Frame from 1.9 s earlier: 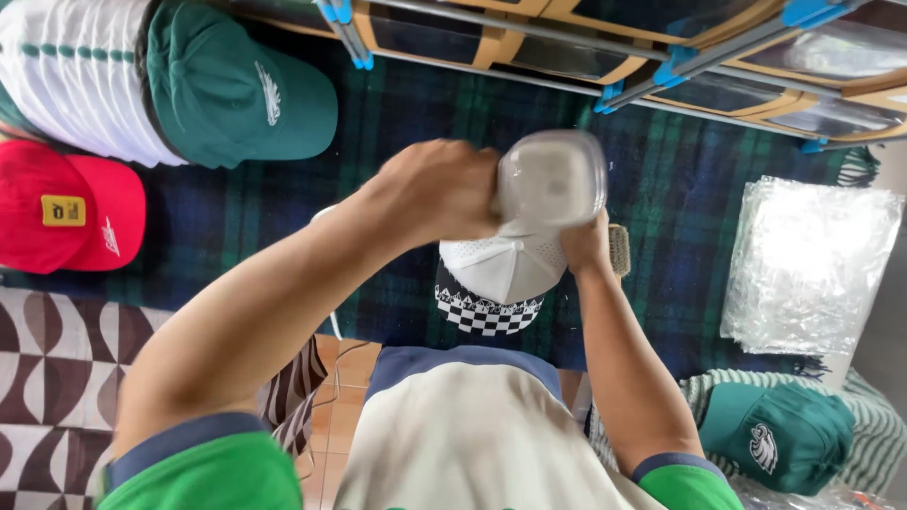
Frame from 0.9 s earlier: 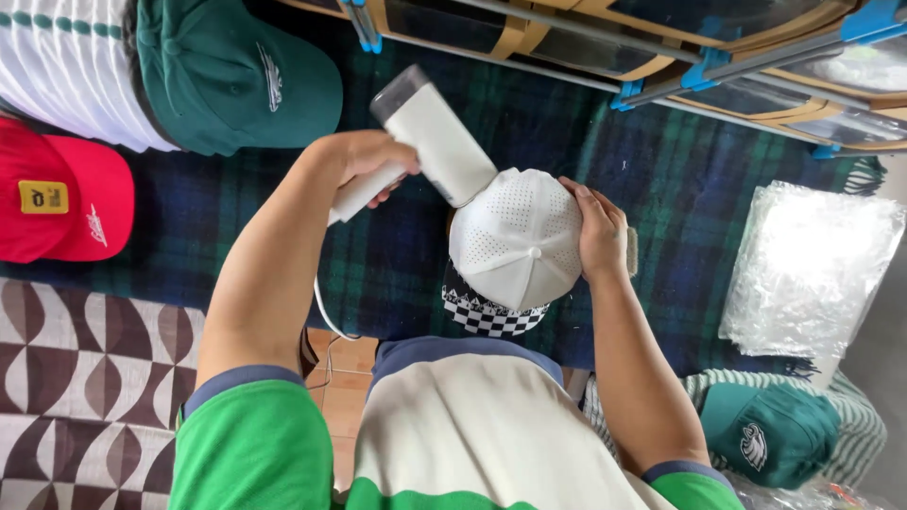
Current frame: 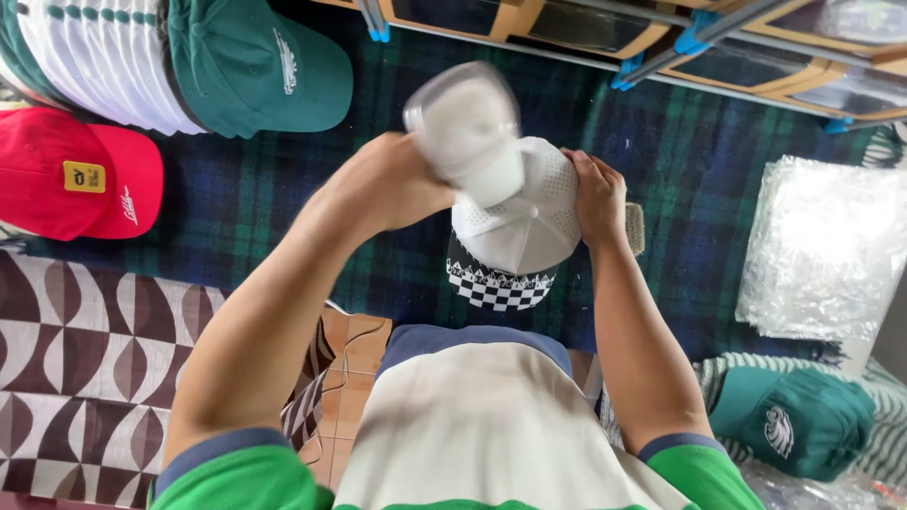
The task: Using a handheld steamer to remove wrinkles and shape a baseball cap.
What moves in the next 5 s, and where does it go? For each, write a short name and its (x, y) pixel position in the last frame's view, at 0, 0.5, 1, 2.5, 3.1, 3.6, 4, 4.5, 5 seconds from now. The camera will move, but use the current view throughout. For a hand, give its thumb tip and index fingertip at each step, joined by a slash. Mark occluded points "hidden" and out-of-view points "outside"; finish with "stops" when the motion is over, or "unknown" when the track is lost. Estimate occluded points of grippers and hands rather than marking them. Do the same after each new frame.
white handheld steamer: (468, 135) (442, 262) (647, 243) (630, 132) (636, 137) (653, 239) (662, 164) (602, 311) (583, 305)
left hand: (469, 200)/(439, 179) (487, 307)/(470, 284) (527, 131)/(529, 134) (531, 231)/(516, 200) (528, 213)/(505, 162) (519, 195)/(514, 153) (523, 189)/(527, 152) (529, 158)/(525, 135) (532, 156)/(526, 134)
right hand: (581, 152)/(561, 151) (471, 355)/(488, 303) (646, 283)/(645, 315) (659, 186)/(649, 177) (671, 145)/(650, 177) (660, 273)/(638, 275) (677, 195)/(656, 206) (582, 342)/(565, 360) (567, 353)/(579, 350)

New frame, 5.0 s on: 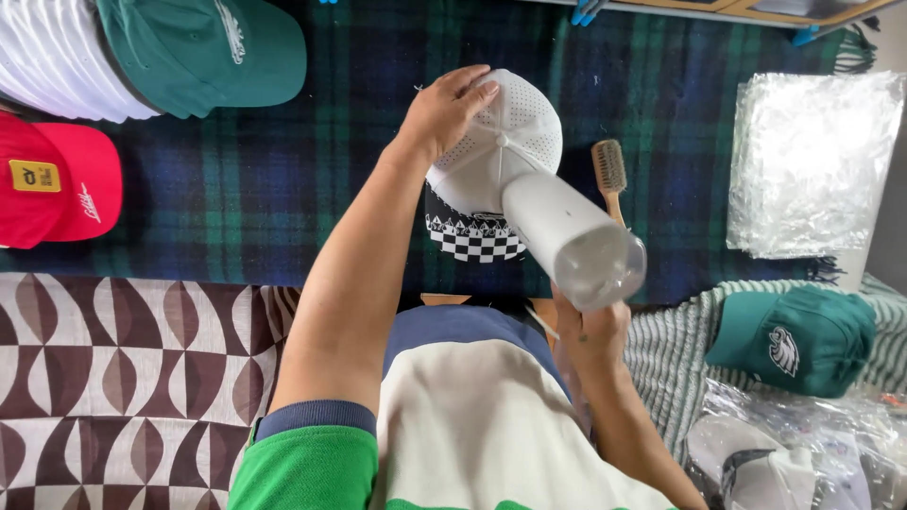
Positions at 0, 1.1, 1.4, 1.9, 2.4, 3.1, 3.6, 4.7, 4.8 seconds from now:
white handheld steamer: (570, 238) (555, 262) (562, 262) (574, 250) (582, 242) (638, 83) (630, 185) (620, 185) (634, 169)
left hand: (495, 81)/(487, 67) (492, 83)/(485, 67) (491, 83)/(485, 67) (494, 81)/(488, 68) (493, 80)/(487, 68) (500, 68)/(501, 75) (456, 54)/(435, 33) (482, 155)/(459, 108) (482, 155)/(460, 108)
right hand: (559, 289)/(571, 286) (518, 281)/(512, 279) (521, 278)/(509, 288) (527, 263)/(558, 239) (538, 244)/(572, 210) (628, 124)/(637, 125) (620, 224)/(617, 231) (613, 209)/(608, 219) (621, 198)/(621, 206)

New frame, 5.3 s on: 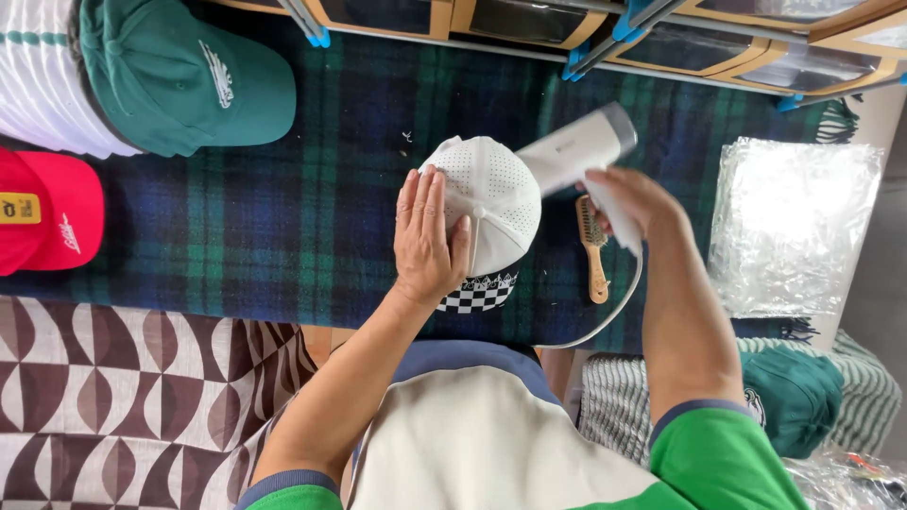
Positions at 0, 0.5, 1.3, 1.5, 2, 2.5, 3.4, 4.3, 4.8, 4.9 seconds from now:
white handheld steamer: (581, 152) (643, 266) (467, 138) (545, 127) (512, 139) (576, 158) (512, 118) (361, 126) (497, 71) (436, 67)
left hand: (465, 219)/(442, 175) (518, 328)/(510, 276) (437, 194)/(424, 173) (499, 180)/(487, 140) (471, 187)/(453, 143) (502, 189)/(506, 164) (477, 177)/(449, 119) (351, 162)/(343, 170) (469, 119)/(458, 100) (413, 106)/(399, 98)
right hand: (589, 175)/(583, 187) (588, 309)/(586, 295) (473, 219)/(532, 160) (471, 221)/(537, 160) (478, 224)/(535, 161) (486, 235)/(533, 181) (491, 225)/(535, 166) (491, 228)/(535, 166) (524, 205)/(528, 168) (521, 204)/(528, 163)

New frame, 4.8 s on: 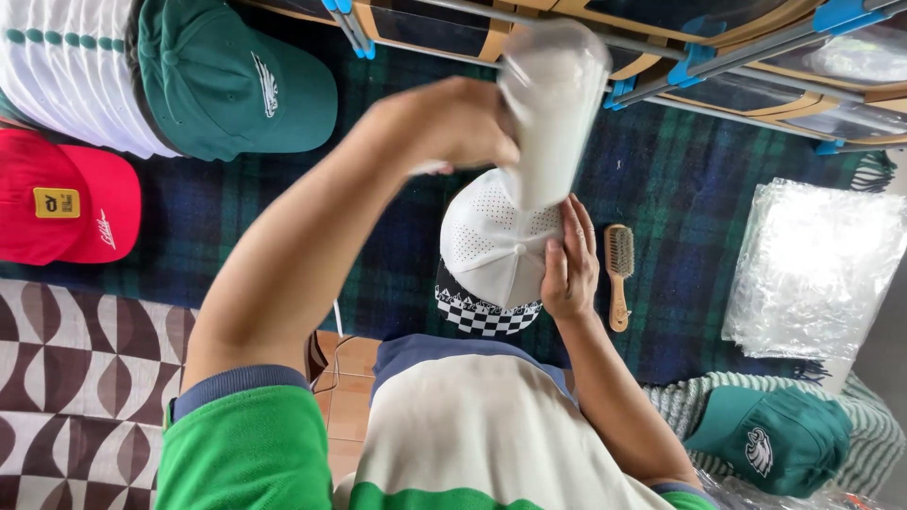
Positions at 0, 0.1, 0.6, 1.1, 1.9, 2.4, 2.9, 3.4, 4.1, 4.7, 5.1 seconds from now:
white handheld steamer: (550, 113) (487, 102) (383, 241) (520, 179) (489, 303) (419, 322) (384, 220) (422, 218) (606, 340) (548, 343) (423, 315)
left hand: (517, 161)/(504, 135) (462, 141)/(444, 126) (395, 270)/(384, 275) (481, 225)/(452, 205) (460, 330)/(440, 320) (452, 322)/(441, 315) (391, 249)/(386, 254) (427, 272)/(391, 220) (543, 405)/(546, 384) (441, 288)/(451, 285) (414, 282)/(447, 289)
right hand: (558, 240)/(565, 203) (555, 239)/(566, 198) (562, 242)/(562, 211) (542, 211)/(542, 193) (550, 201)/(553, 171) (550, 205)/(554, 174) (552, 205)/(556, 173) (556, 208)/(561, 175) (573, 377)/(609, 363) (551, 383)/(572, 387) (444, 360)/(466, 318)

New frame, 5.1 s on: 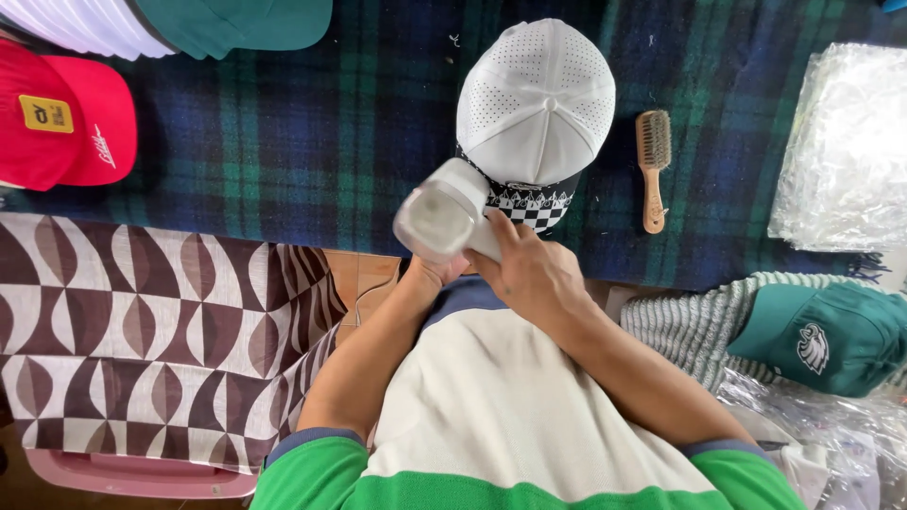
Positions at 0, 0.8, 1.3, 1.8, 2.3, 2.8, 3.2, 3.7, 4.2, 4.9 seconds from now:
white handheld steamer: (445, 211) (637, 203) (516, 252) (412, 185) (552, 249) (558, 252) (423, 186) (645, 219) (627, 163) (704, 33)
left hand: (432, 187)/(468, 193) (449, 189)/(463, 188) (418, 192)/(466, 194) (414, 194)/(466, 193) (451, 193)/(468, 190) (441, 187)/(474, 191) (429, 185)/(484, 187) (470, 195)/(476, 190) (536, 56)/(538, 27) (539, 26)/(541, 25)
right hand: (470, 257)/(492, 213) (640, 255)/(670, 247) (543, 297)/(549, 250) (441, 227)/(465, 188) (590, 284)/(592, 238) (592, 290)/(604, 272) (459, 226)/(477, 191) (639, 268)/(647, 264) (623, 216)/(649, 223) (718, 68)/(690, 97)

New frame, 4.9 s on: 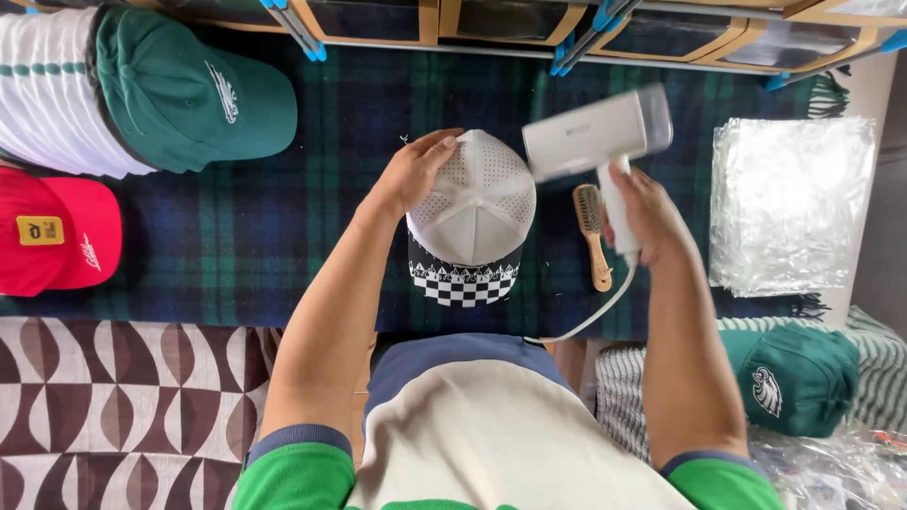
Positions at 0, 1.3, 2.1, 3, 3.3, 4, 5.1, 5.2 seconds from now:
white handheld steamer: (597, 135) (598, 216) (611, 184) (441, 131) (547, 126) (455, 62) (495, 129) (489, 125)
left hand: (457, 140)/(464, 134) (447, 138)/(464, 131) (402, 138)/(407, 128) (444, 184)/(409, 170) (503, 179)/(482, 150) (433, 79)/(423, 64) (458, 185)/(434, 156) (451, 185)/(427, 157)
right hand: (610, 162)/(597, 182) (595, 258)/(592, 280) (617, 216)/(607, 220) (479, 227)/(537, 171) (473, 233)/(539, 174) (485, 201)/(515, 153) (523, 174)/(521, 162) (518, 170)/(517, 156)

